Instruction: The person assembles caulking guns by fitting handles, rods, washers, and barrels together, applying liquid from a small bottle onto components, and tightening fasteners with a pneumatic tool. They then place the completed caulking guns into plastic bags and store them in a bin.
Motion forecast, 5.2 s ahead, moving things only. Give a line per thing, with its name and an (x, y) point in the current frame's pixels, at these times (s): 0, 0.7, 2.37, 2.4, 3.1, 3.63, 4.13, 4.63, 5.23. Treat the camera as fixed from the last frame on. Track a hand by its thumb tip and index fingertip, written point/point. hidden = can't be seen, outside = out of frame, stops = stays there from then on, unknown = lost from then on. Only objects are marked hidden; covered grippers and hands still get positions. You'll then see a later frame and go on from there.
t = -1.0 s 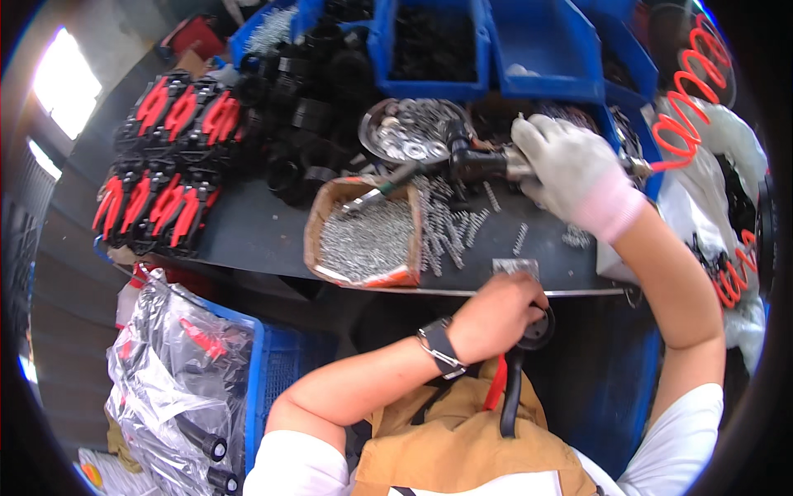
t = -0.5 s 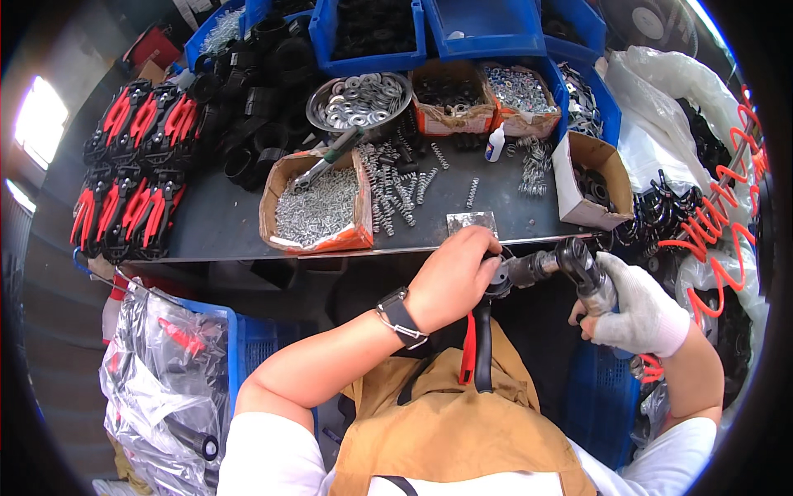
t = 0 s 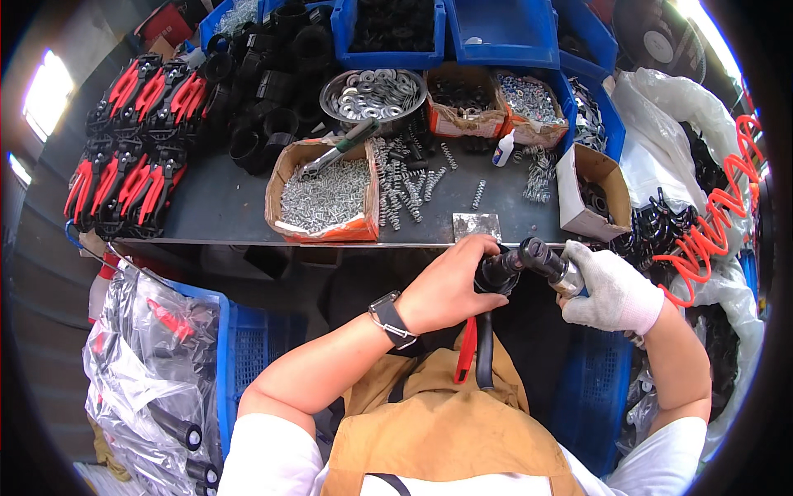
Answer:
pneumatic ratchet wrench with blue grip: (567, 275) (552, 279) (550, 292) (550, 293) (555, 267) (471, 85) (462, 74) stops
black caulking gun handle with red trigger: (484, 308) (518, 335) (521, 324) (522, 324) (494, 304) (501, 310) (490, 318) (457, 308) (463, 310)
left hand: (499, 302)/(494, 253) (522, 299)/(489, 252) (524, 295)/(493, 252) (525, 295)/(494, 252) (510, 300)/(487, 234) (528, 283)/(524, 233) (521, 283)/(516, 242) (493, 276)/(496, 230) (495, 52)/(492, 49)
right hand: (566, 308)/(563, 265) (558, 314)/(565, 283) (540, 315)/(560, 281) (539, 314)/(560, 282) (568, 294)/(565, 258) (456, 105)/(442, 79) (482, 314)/(478, 298) (477, 288)/(480, 284) (530, 120)/(526, 118)

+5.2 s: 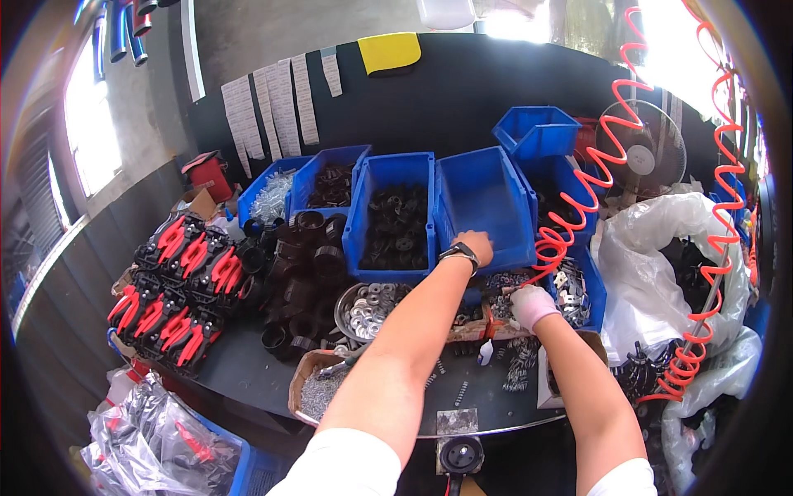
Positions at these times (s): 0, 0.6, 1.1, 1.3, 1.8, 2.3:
white plastic disc: hidden (478, 202) hidden hidden hidden (425, 460)
left hand: (490, 246)/(488, 240) (477, 209)/(474, 192) (362, 298)/(364, 293) (374, 320)/(374, 312) (381, 312)/(378, 301) (441, 464)/(444, 443)
right hand: (521, 308)/(519, 304) (466, 476)/(465, 449) (480, 458)/(470, 452) (481, 453)/(473, 449) (467, 456)/(484, 444) (520, 457)/(491, 435)

